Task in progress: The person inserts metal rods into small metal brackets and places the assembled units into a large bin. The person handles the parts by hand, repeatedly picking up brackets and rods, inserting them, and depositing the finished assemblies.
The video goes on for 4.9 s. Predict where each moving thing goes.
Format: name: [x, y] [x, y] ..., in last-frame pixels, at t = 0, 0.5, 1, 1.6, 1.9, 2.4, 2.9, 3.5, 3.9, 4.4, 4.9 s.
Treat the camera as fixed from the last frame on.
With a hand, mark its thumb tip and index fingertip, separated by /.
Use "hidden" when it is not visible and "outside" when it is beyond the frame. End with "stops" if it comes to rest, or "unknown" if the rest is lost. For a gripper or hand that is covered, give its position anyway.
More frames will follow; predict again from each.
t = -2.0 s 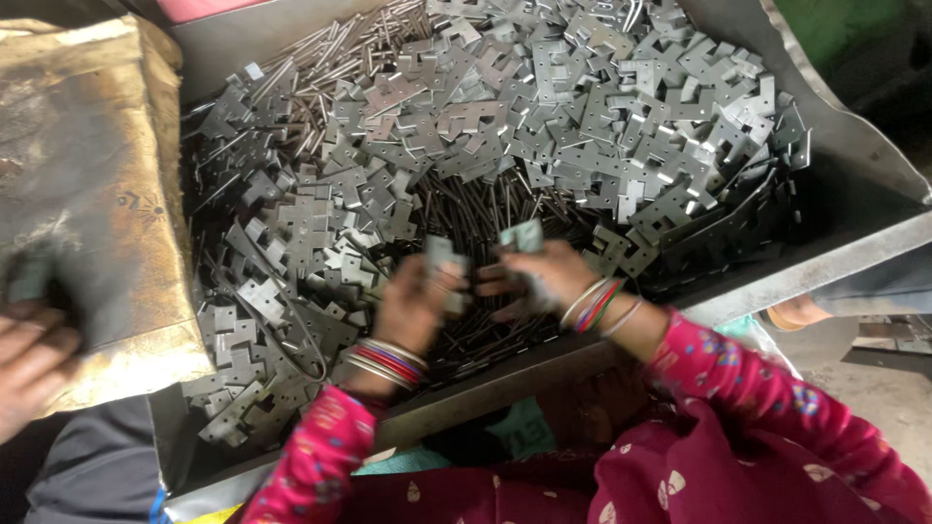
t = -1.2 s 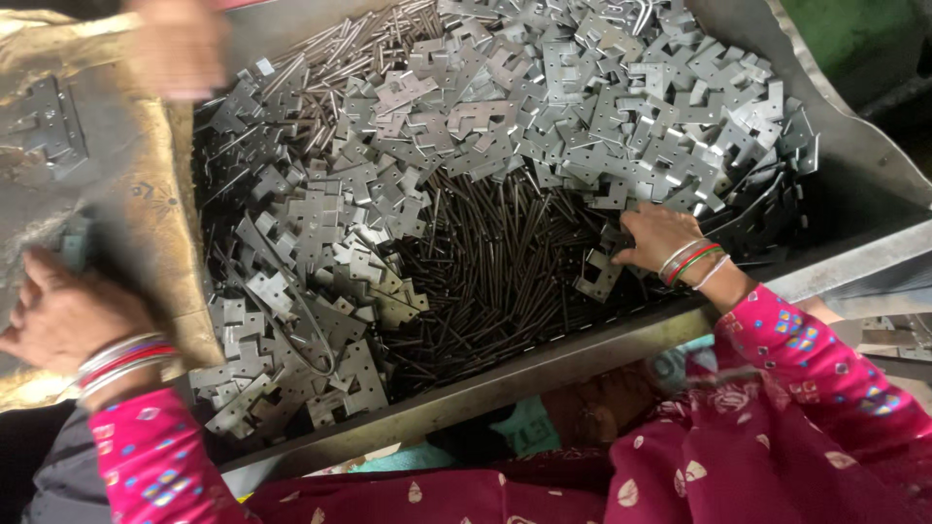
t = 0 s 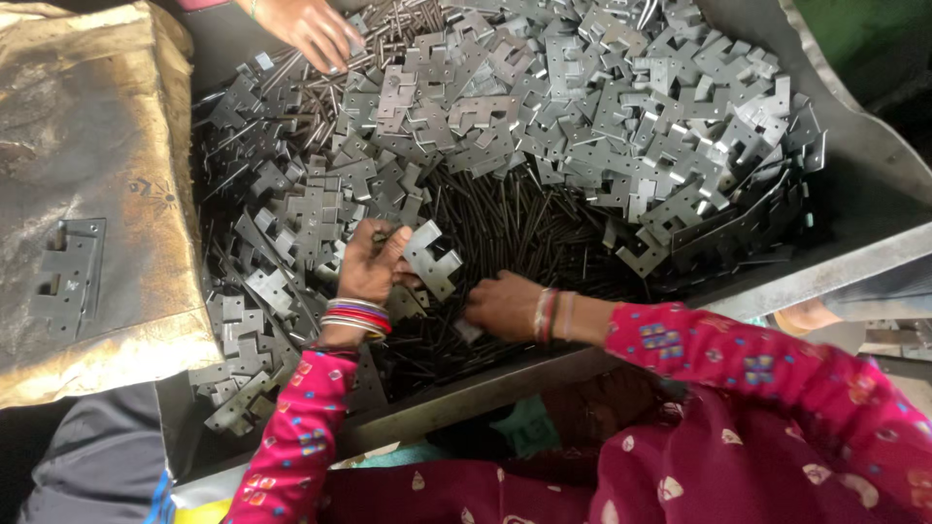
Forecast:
notched metal hinge plate: [469, 327] [558, 254] [330, 196] [90, 256] [90, 256] hidden hidden hidden hidden hidden hidden
notched metal hinge plate: [431, 259] [460, 270] [324, 198] [60, 260] [60, 260] hidden hidden hidden hidden hidden hidden
notched metal hinge plate: hidden hidden hidden [587, 273] [638, 202] [508, 322] [527, 273] [490, 266] [151, 176] [80, 275] hidden
notched metal hinge plate: hidden hidden hidden hidden hidden [425, 281] [425, 251] [478, 273] [148, 182] [49, 277] hidden
left hand: [407, 232]/[397, 231] [456, 252]/[460, 249] [312, 262]/[300, 219] [295, 228]/[280, 220] [411, 294]/[416, 282] [418, 267]/[419, 260] [402, 245]/[414, 233] [480, 297]/[478, 262] [182, 238]/[161, 240] [305, 245]/[298, 223] [437, 276]/[435, 267]
right hand: [492, 326]/[479, 316] [539, 235]/[523, 240] [562, 284]/[576, 262] [578, 285]/[590, 272] [591, 202]/[573, 215] [530, 321]/[527, 315] [524, 302]/[521, 293] [492, 292]/[491, 260] [598, 212]/[616, 192] [610, 166]/[610, 156] [639, 186]/[617, 186]

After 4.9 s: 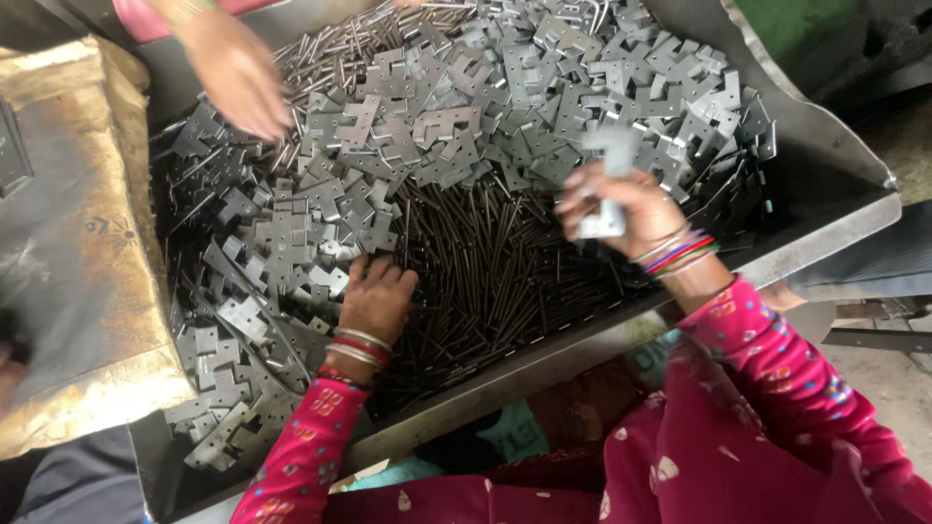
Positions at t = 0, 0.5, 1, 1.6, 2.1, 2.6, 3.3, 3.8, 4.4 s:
notched metal hinge plate: [607, 182] [514, 279] [579, 223] [193, 211] [26, 337] hidden hidden hidden hidden
notched metal hinge plate: hidden [430, 301] [382, 251] [187, 218] outside hidden hidden hidden hidden
notched metal hinge plate: hidden hidden hidden hidden [633, 132] [530, 255] [564, 238] [573, 264] [149, 226]
notched metal hinge plate: hidden hidden hidden hidden hidden [386, 315] [384, 256] [432, 269] [145, 235]
left hand: [412, 295]/[408, 285] [425, 293]/[420, 274] [375, 273]/[377, 240] [200, 283]/[177, 273] [212, 277]/[187, 268] [384, 298]/[383, 280] [362, 272]/[339, 237] [437, 282]/[425, 259] [154, 295]/[131, 283]
right hand: [596, 187]/[574, 189] [530, 281]/[521, 266] [559, 202]/[545, 203] [581, 212]/[604, 192] [646, 124]/[651, 134] [560, 245]/[550, 239] [552, 300]/[539, 287] [557, 240]/[536, 238] [544, 260]/[547, 219]

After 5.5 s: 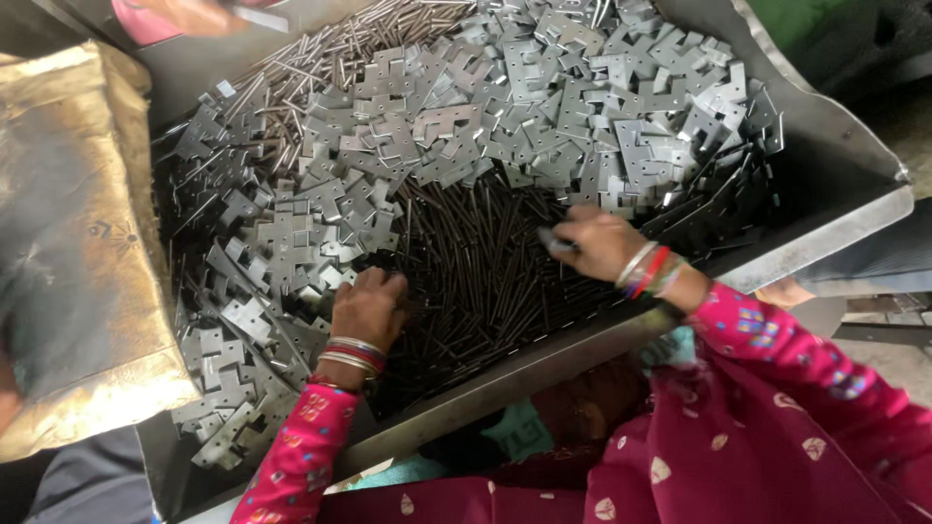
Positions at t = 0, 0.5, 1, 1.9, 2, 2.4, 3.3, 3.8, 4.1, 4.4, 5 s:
notched metal hinge plate: [556, 242] [544, 269] [569, 243] [123, 304] [60, 313] [60, 313] [60, 313] hidden hidden hidden hidden
notched metal hinge plate: hidden [413, 269] [440, 270] [76, 311] [29, 317] [29, 317] [29, 317] hidden hidden hidden hidden
notched metal hinge plate: hidden hidden hidden hidden [556, 217] [671, 195] [596, 214] [556, 238] [456, 288] [254, 233] [44, 324]
notched metal hinge plate: hidden hidden hidden hidden hidden hidden [414, 299] [400, 295] [445, 293] [247, 238] [13, 329]
thin metal rod: hidden hidden hidden hidden hidden hidden [589, 255] [551, 282] hidden hidden hidden
left hand: [398, 307]/[395, 293] [410, 282]/[397, 263] [442, 278]/[436, 252] [184, 270]/[165, 268] [284, 278]/[269, 284] [365, 276]/[361, 264] [395, 278]/[398, 261] [385, 263]/[395, 261] [460, 302]/[452, 275] [248, 269]/[235, 255] [249, 252]/[208, 248]
right hand: [556, 254]/[560, 240] [559, 264]/[560, 257] [550, 236]/[536, 229] [562, 239]/[569, 215] [559, 233]/[559, 199] [655, 187]/[624, 169] [568, 202]/[558, 202] [532, 239]/[514, 233] [457, 297]/[474, 269] [553, 242]/[572, 202] [645, 174]/[656, 162]

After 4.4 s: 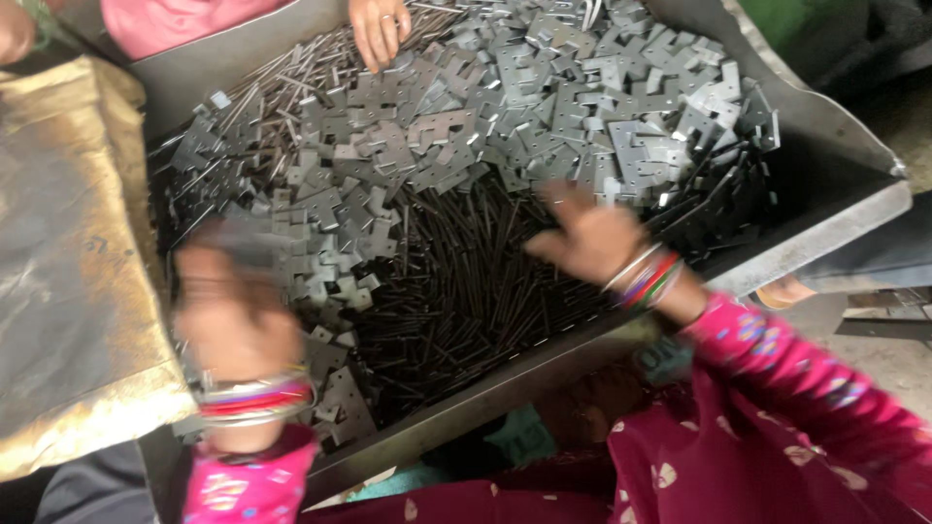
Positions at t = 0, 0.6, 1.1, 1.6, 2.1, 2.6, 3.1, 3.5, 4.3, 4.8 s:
notched metal hinge plate: [250, 247] [44, 342] [44, 342] [44, 342] [44, 342] hidden hidden hidden hidden hidden
notched metal hinge plate: [243, 252] [14, 348] [14, 348] [14, 348] [14, 348] hidden hidden hidden hidden hidden
notched metal hinge plate: hidden hidden [698, 182] [545, 223] [584, 238] [398, 251] [44, 337] [40, 347] stops
notched metal hinge plate: hidden hidden hidden [379, 249] [363, 267] [394, 255] [0, 339] [8, 355] stops
notched metal hinge plate: hidden hidden hidden hidden hidden hidden hidden [601, 211] [533, 200] [657, 159]
notched metal hinge plate: hidden hidden hidden hidden hidden hidden hidden hidden [393, 259] [368, 264]
left hand: [246, 283]/[233, 269] [248, 266]/[207, 262] [302, 252]/[285, 248] [357, 260]/[343, 248] [354, 254]/[364, 247] [374, 286]/[371, 255] outside [260, 290]/[253, 287] [411, 280]/[386, 250] [354, 249]/[369, 244]
right hand: [548, 248]/[566, 208] [639, 178]/[648, 167] [730, 129]/[697, 144] [566, 237]/[566, 227] [563, 212]/[550, 212] [550, 262]/[556, 221] [633, 211]/[626, 166] [607, 230]/[611, 197] [543, 211]/[552, 202] [614, 162]/[611, 165]

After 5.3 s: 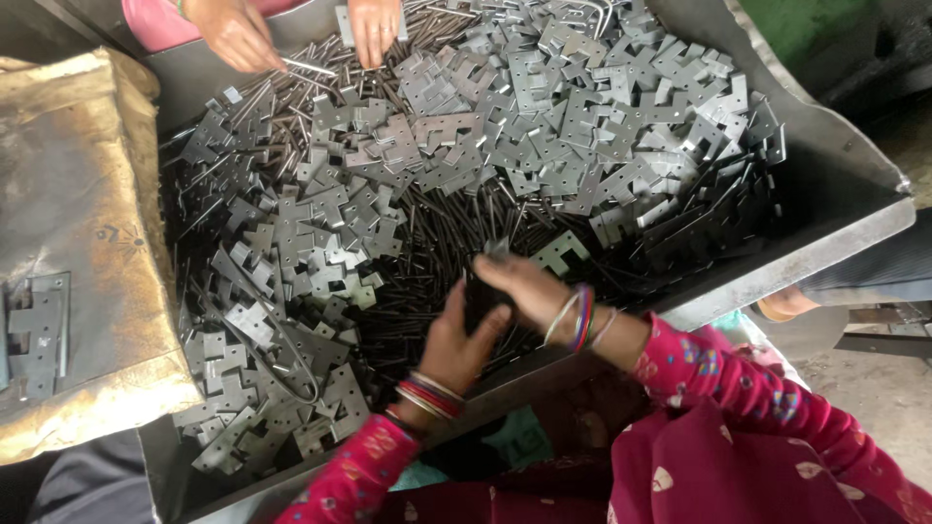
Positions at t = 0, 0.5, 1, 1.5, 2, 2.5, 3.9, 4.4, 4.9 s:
notched metal hinge plate: [495, 266] [233, 203] [20, 336] hidden hidden hidden hidden hidden hidden
notched metal hinge plate: [481, 295] [227, 212] outside hidden hidden hidden hidden hidden hidden
notched metal hinge plate: [559, 253] [562, 261] [545, 262] [620, 194] [552, 251] [615, 195] [50, 346] stops
notched metal hinge plate: hidden hidden hidden hidden hidden [408, 267] [19, 356] [19, 356] hidden
notched metal hinge plate: hidden hidden hidden hidden hidden hidden [537, 249] [657, 190] [558, 260]
left hand: [487, 308]/[467, 278] [232, 276]/[213, 250] outside [364, 288]/[359, 279] [371, 296]/[360, 267] [387, 263]/[403, 252] [333, 301]/[325, 291] [364, 264]/[352, 262] [387, 288]/[379, 264]
right hand: [484, 262]/[478, 262] [535, 300]/[544, 273] [538, 295]/[533, 271] [667, 209]/[640, 180] [568, 258]/[568, 252] [581, 203]/[575, 204] [556, 243]/[546, 236] [648, 182]/[627, 178] [565, 274]/[570, 262]

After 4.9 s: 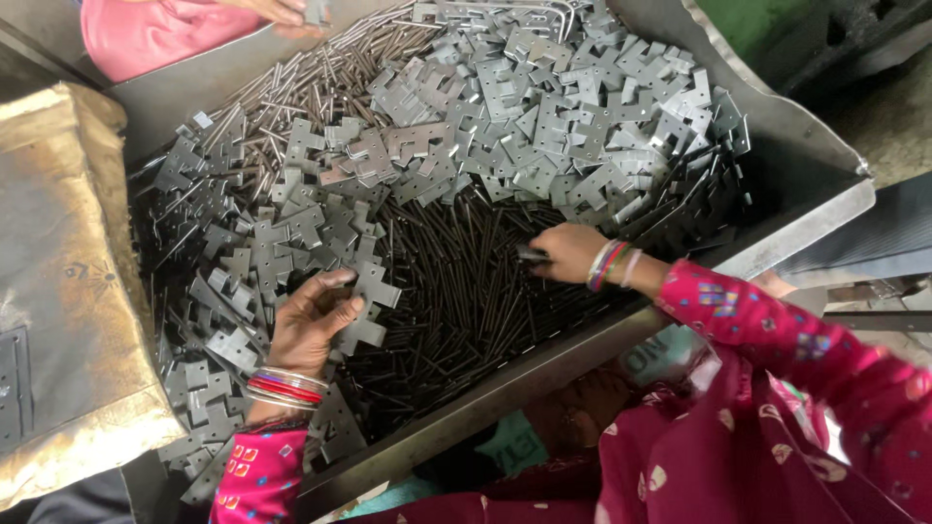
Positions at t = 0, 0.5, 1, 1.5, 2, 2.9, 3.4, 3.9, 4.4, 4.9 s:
notched metal hinge plate: [533, 255] [531, 262] [257, 264] hidden hidden hidden hidden hidden hidden hidden
notched metal hinge plate: [367, 303] [424, 294] [249, 269] hidden hidden hidden hidden hidden hidden hidden
notched metal hinge plate: hidden hidden hidden [592, 212] [588, 158] [546, 206] [519, 270] [65, 270] [11, 360] hidden
notched metal hinge plate: hidden hidden hidden hidden hidden [355, 284] [435, 290] [59, 278] outside hidden
left hand: [359, 298]/[350, 274] [412, 293]/[407, 270] [255, 312]/[251, 282] unknown
right hand: [541, 269]/[545, 256] [512, 258]/[493, 257] [541, 246]/[558, 226] [582, 199]/[595, 194] [631, 181]/[609, 148] [545, 220]/[561, 208] [497, 260]/[486, 266] [541, 237]/[553, 207] [552, 215]/[553, 207] [559, 184]/[543, 184]

